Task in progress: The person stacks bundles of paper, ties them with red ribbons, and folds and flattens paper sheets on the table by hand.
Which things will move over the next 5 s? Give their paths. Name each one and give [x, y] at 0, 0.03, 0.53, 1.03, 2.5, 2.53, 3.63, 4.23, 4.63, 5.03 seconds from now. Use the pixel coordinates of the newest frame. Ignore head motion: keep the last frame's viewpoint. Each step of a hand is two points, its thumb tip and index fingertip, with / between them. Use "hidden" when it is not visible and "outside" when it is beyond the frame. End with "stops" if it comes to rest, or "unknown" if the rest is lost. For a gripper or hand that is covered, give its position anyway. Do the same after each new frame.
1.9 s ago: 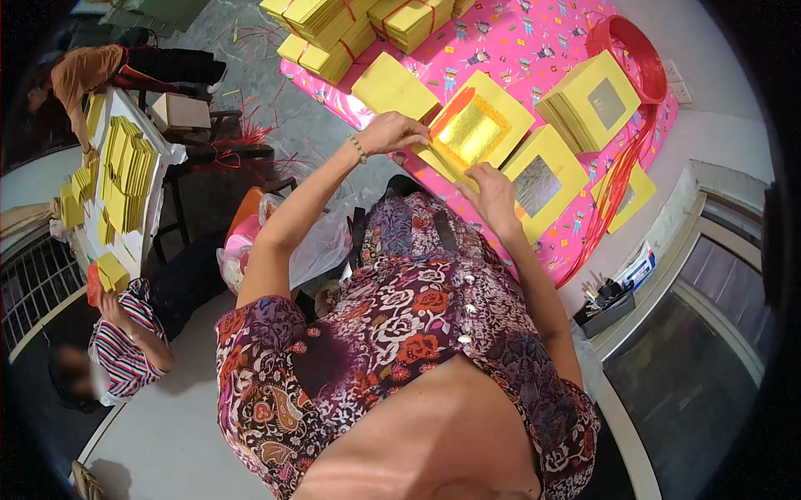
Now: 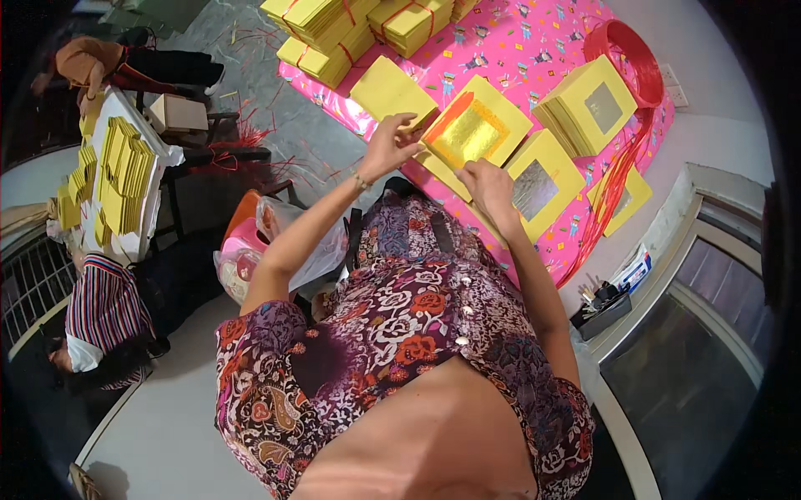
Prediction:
yellow gold-foil paper sheets: [472, 130] [472, 130] [472, 131] [471, 131] [470, 130] [470, 130] [478, 126] [485, 114] [478, 117] [478, 117]
left hand: [425, 149]/[423, 128] [424, 150]/[418, 126] [444, 155]/[429, 135] [441, 154]/[429, 135] [433, 163]/[426, 129] [433, 163]/[426, 129] [439, 156]/[445, 144] [478, 159]/[489, 126] unknown
right hand: [458, 173]/[468, 176] [458, 172]/[468, 175] [464, 171]/[468, 171] [463, 171]/[468, 170] [456, 179]/[467, 176] [456, 179]/[467, 176] [460, 169]/[472, 166] [502, 115]/[511, 108] [499, 113]/[508, 102] [494, 110]/[502, 99]

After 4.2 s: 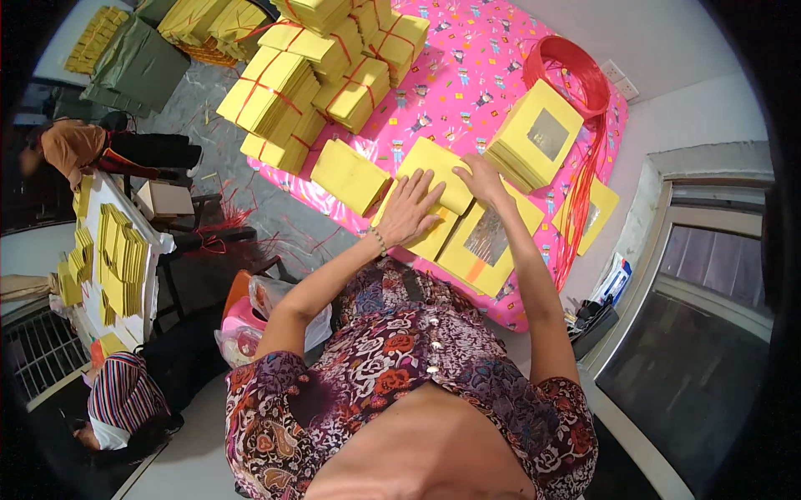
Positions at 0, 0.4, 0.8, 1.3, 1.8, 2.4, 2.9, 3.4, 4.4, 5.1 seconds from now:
yellow gold-foil paper sheets: [437, 172] [434, 175] [434, 174] [432, 173] [434, 171] [440, 173] [441, 174] [440, 174] [438, 165] [342, 174]
right hand: [453, 169]/[461, 160] [450, 167]/[458, 155] [445, 166]/[452, 153] [445, 167]/[453, 154] [443, 190]/[452, 169] [415, 239]/[440, 197] [412, 234]/[435, 195] unknown

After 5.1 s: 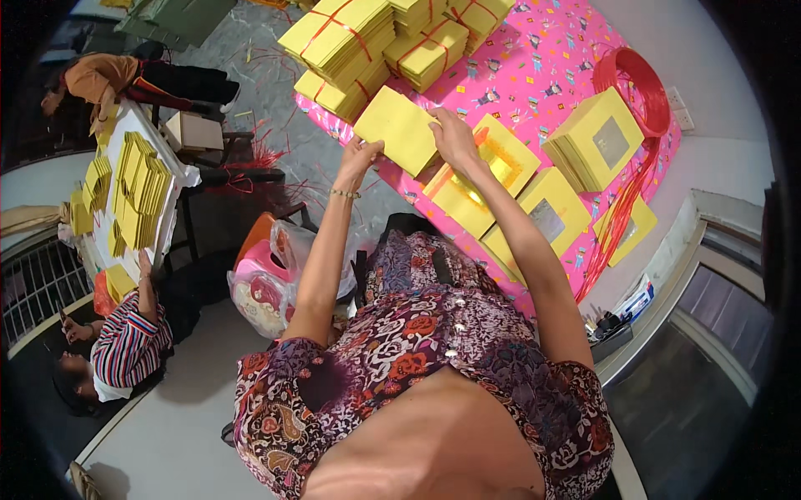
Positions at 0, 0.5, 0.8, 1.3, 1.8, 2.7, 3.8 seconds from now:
left hand: [384, 140]/[383, 134] [391, 141]/[386, 134] [396, 143]/[375, 128] [421, 161]/[395, 126] [417, 154]/[398, 122] [434, 198]/[433, 168] [455, 181]/[455, 148]
right hand: [433, 124]/[433, 112] [435, 132]/[441, 125] [438, 134]/[444, 127] [441, 133]/[440, 124] [460, 225]/[468, 204] [471, 205]/[472, 207] [490, 189]/[490, 192]

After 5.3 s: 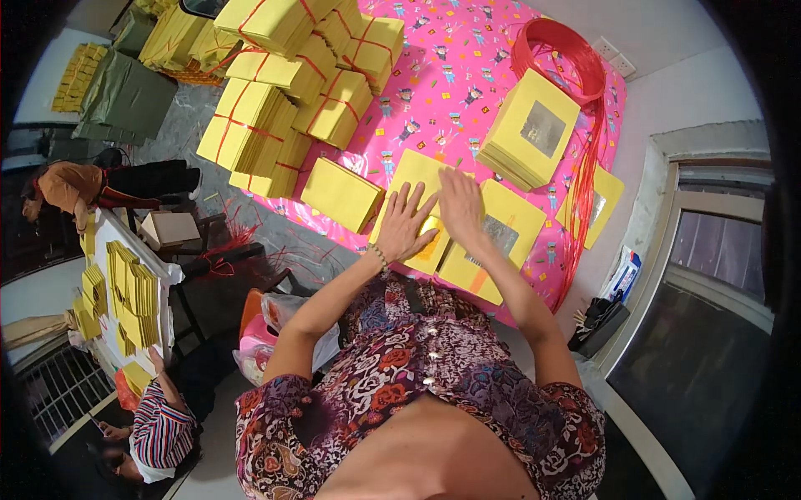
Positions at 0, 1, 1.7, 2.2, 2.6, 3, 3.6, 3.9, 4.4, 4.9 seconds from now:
yellow gold-foil paper sheets: [424, 182] [431, 182] [432, 181] [402, 184] [339, 194] [346, 194] [345, 194] [338, 194] stops
yellow gold-foil paper sheets: [424, 244] [424, 244] [424, 244] [424, 244] [424, 244] [424, 244] [424, 244] [414, 216] stops
left hand: [435, 231]/[434, 195] [422, 233]/[421, 194] [424, 202]/[412, 200] [396, 193]/[394, 187] [340, 201]/[341, 201] [343, 202]/[334, 201] [341, 202]/[320, 201] [342, 208]/[324, 199] [388, 249]/[392, 223] [385, 233]/[386, 221]
right hand: [440, 195]/[444, 173] [417, 248]/[428, 208] [440, 212]/[441, 196] [435, 174]/[443, 154] [369, 174]/[374, 165] [372, 180]/[381, 171] [415, 225]/[415, 211] [425, 260]/[427, 239] [427, 244]/[430, 241] [430, 235]/[433, 236]

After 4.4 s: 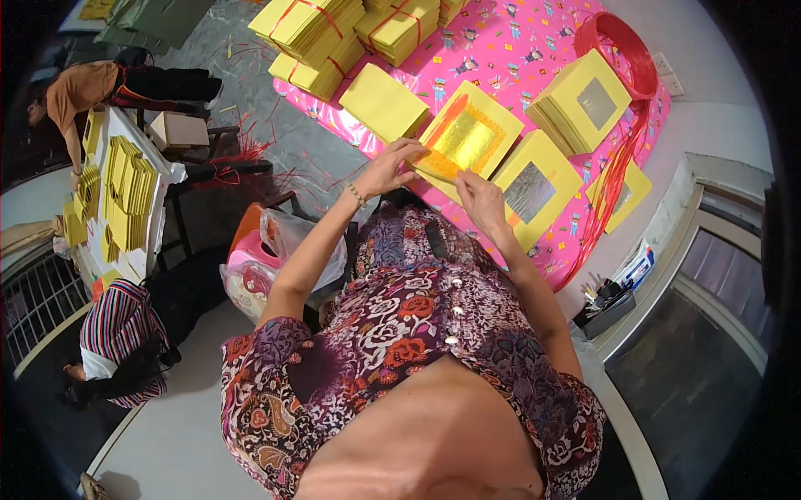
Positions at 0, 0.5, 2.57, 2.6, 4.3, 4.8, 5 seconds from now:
yellow gold-foil paper sheets: [466, 136] [466, 133] [477, 117] stops
left hand: [416, 177]/[427, 152] [417, 160]/[421, 148] unknown
right hand: [458, 182]/[461, 180] [464, 173]/[464, 176] [491, 110]/[493, 103] [490, 110]/[491, 102] [451, 183]/[472, 145] [471, 166]/[486, 141] [481, 155]/[489, 143]

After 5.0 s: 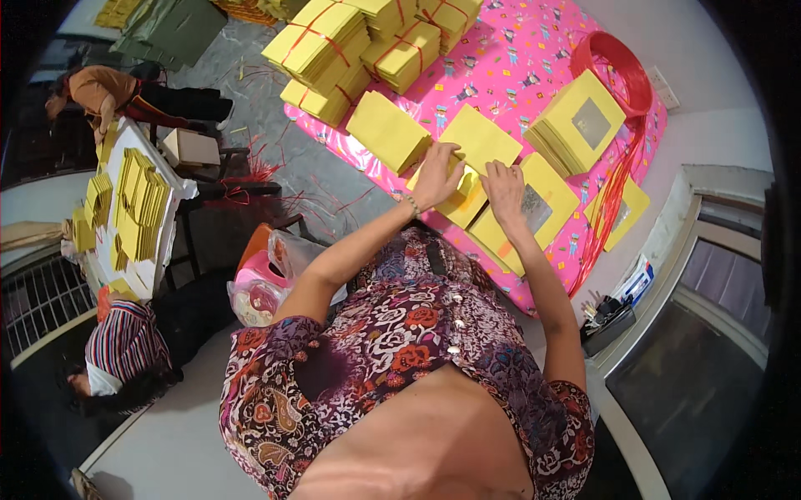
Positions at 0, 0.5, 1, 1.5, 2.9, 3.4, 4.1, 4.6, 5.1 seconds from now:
yellow gold-foil paper sheets: [481, 141] [472, 131] [385, 131] [390, 135] [387, 127] stops
yellow gold-foil paper sheets: [462, 197] [462, 197] [462, 197] [462, 197] [458, 166] [459, 165] [483, 143] stops
left hand: [466, 165]/[458, 148] [462, 139]/[457, 134] [373, 139]/[372, 136] [381, 139]/[367, 139] [399, 176]/[397, 162] [425, 193]/[419, 166] [471, 190]/[481, 158] [479, 191]/[483, 154] [477, 196]/[479, 157]
right hand: [482, 178]/[490, 167] [493, 157]/[502, 147] [422, 124]/[424, 113] [423, 132]/[432, 122] [453, 209]/[458, 203] [462, 195]/[464, 194] [504, 141]/[506, 145] [494, 136]/[500, 131] [488, 149]/[493, 135]

